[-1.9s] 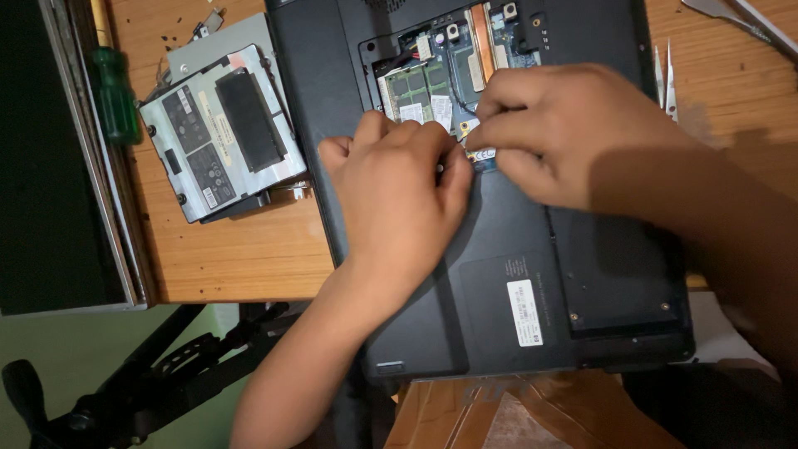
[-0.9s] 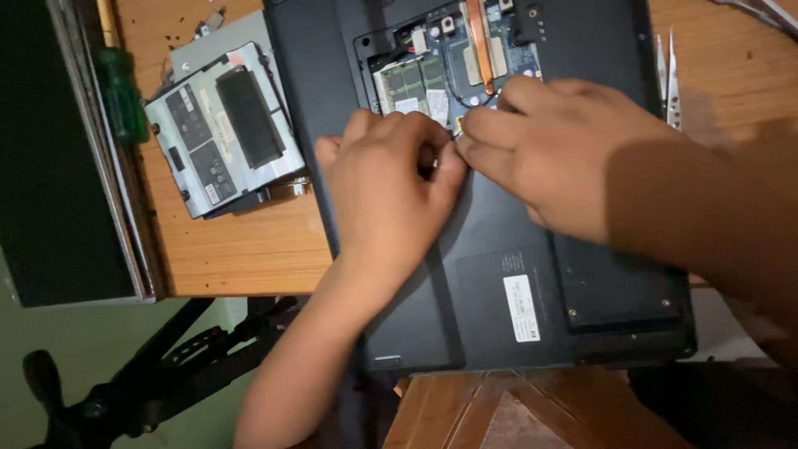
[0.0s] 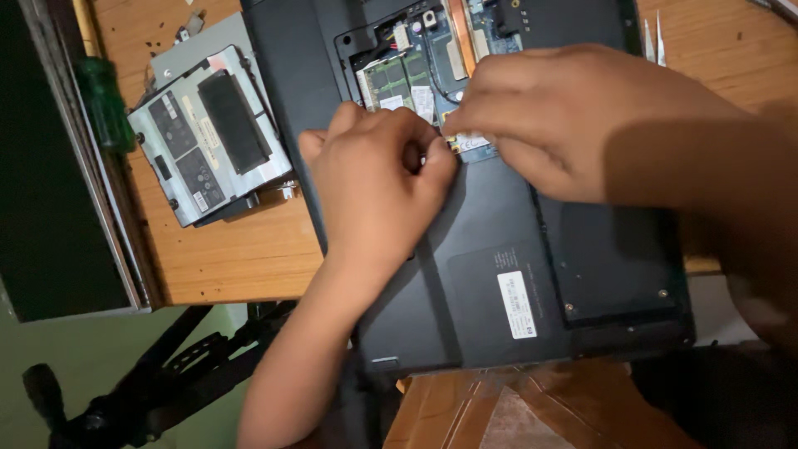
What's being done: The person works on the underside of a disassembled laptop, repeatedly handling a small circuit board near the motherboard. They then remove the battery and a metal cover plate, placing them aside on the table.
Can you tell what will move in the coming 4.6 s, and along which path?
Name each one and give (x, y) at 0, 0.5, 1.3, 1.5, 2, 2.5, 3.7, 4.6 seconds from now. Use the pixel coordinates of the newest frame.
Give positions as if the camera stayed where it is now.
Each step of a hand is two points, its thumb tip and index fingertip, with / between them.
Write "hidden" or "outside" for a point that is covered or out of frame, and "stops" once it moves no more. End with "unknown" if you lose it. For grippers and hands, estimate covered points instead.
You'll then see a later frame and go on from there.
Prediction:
right hand: (500, 146)/(465, 130) (465, 142)/(471, 127) (462, 136)/(460, 115) (464, 118)/(457, 101) (466, 121)/(462, 106) (480, 138)/(463, 126) (496, 175)/(470, 149) (509, 133)/(484, 122)

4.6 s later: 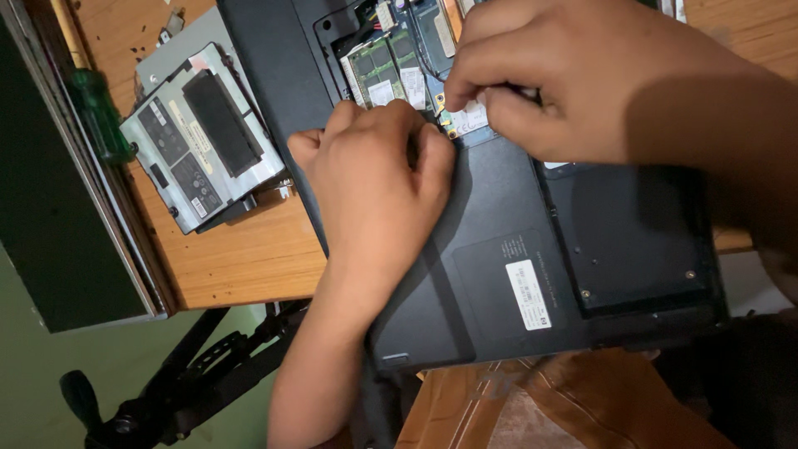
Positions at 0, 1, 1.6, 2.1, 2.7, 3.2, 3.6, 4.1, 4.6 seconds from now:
thin black antenna wire with gold connector: (439, 118) (450, 127) (452, 125) (447, 124) (429, 117) (433, 122) (450, 123) (436, 135) (457, 157)
left hand: (434, 133)/(423, 146) (441, 130)/(431, 146) (442, 129)/(430, 142) (439, 127)/(428, 142) (436, 131)/(420, 136) (427, 136)/(409, 149) (394, 121)/(388, 127) (399, 131)/(393, 140) (409, 134)/(403, 140)
right hand: (494, 107)/(466, 97) (498, 109)/(481, 102) (495, 108)/(481, 104) (498, 140)/(470, 125) (498, 144)/(468, 118) (526, 144)/(462, 124) (472, 120)/(450, 107) (456, 118)/(457, 104) (494, 165)/(495, 144)

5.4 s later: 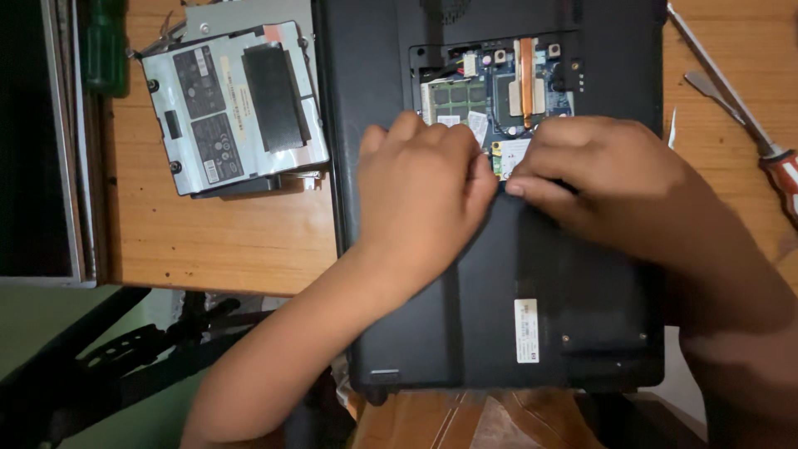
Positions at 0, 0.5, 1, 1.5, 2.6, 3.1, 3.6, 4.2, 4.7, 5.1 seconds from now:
thin black antenna wire with gold connector: (495, 172) (495, 154) (494, 157) (492, 157) (491, 163) (491, 161) (487, 164) (494, 162) (497, 164) (495, 168)
right hand: (515, 196)/(526, 179) (510, 187)/(508, 148) (508, 160)/(512, 143) (500, 156)/(501, 136) (525, 165)/(512, 147) (525, 171)/(505, 154) (530, 194)/(500, 156) (535, 166)/(516, 155) stops

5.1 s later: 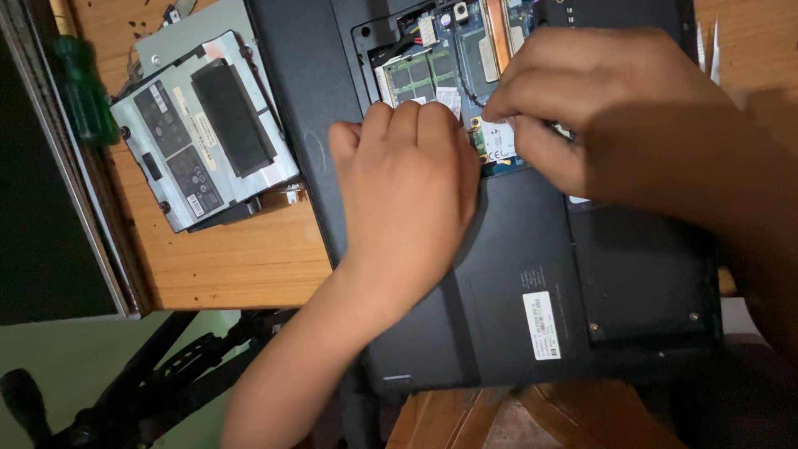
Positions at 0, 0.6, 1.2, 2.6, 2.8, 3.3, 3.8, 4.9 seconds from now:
thin black antenna wire with gold connector: (473, 133) (472, 133) (474, 135) (466, 141) (471, 146) (474, 160) (475, 184) (488, 177)
left hand: (465, 134)/(449, 131) (460, 135)/(448, 140) (455, 140)/(449, 145) (451, 133)/(440, 141) (457, 137)/(447, 138) (457, 162)/(451, 145) (450, 165)/(448, 154) (456, 213)/(471, 169)
right hand: (520, 126)/(503, 110) (518, 126)/(501, 114) (514, 153)/(495, 130) (525, 167)/(507, 141) (522, 152)/(527, 132) (507, 147)/(520, 130) (515, 187)/(526, 167) (516, 187)/(516, 149)

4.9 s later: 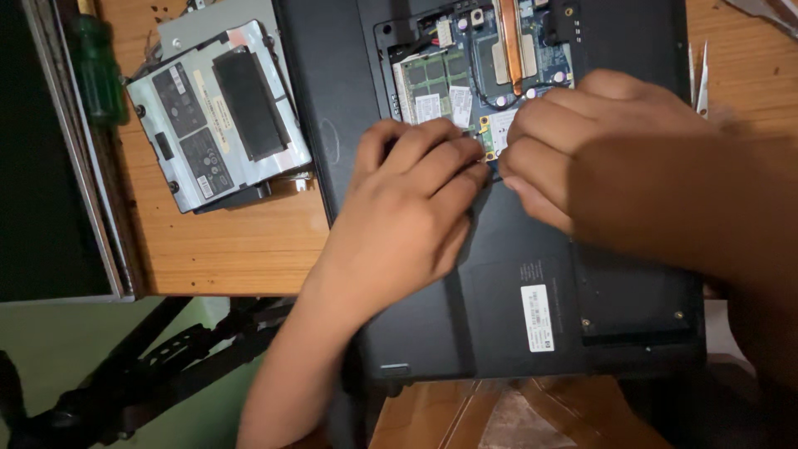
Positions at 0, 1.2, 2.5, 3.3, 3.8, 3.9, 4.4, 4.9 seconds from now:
thin black antenna wire with gold connector: (495, 177) (493, 173) (485, 129) (489, 128) (490, 135) stops
left hand: (463, 210)/(480, 169) (507, 237)/(475, 146) (471, 152)/(470, 144) (489, 141)/(477, 143) (485, 154)/(475, 146) (483, 154)/(471, 152) (482, 157)/(467, 159) (486, 159)/(469, 161)
right hand: (521, 188)/(523, 153) (525, 173)/(529, 145) (504, 132)/(510, 123) (505, 136)/(501, 110) (509, 142)/(508, 116) (508, 145)/(507, 122) (514, 149)/(500, 126) (521, 135)/(510, 118)

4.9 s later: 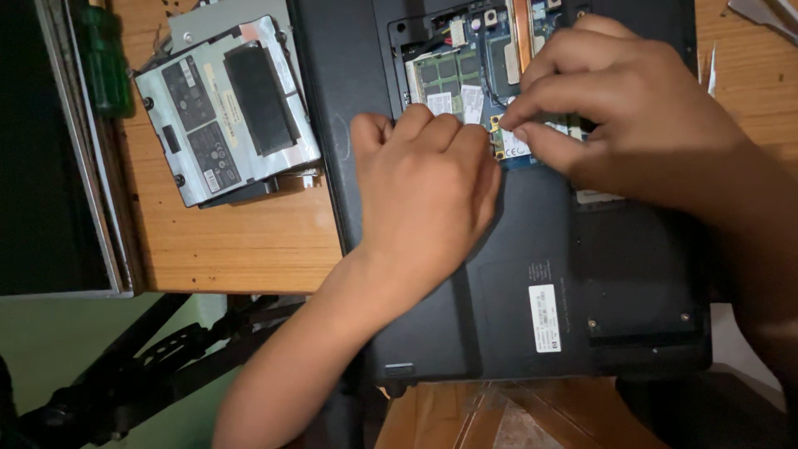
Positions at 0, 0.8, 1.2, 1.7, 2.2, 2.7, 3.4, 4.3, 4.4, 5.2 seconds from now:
left hand: (493, 157)/(476, 159) (485, 143)/(468, 144) (486, 141)/(470, 148) (491, 146)/(474, 148) (487, 148)/(473, 149) (490, 155)/(476, 156) (491, 145)/(477, 149) (491, 145)/(477, 149) (489, 145)/(475, 149) (484, 147)/(470, 146)
right hand: (527, 135)/(517, 118) (527, 139)/(517, 120) (527, 140)/(520, 123) (541, 152)/(512, 142) (569, 180)/(516, 137) (567, 148)/(524, 131) (581, 114)/(540, 109) (542, 159)/(509, 146) (540, 162)/(513, 146) (558, 177)/(515, 139)

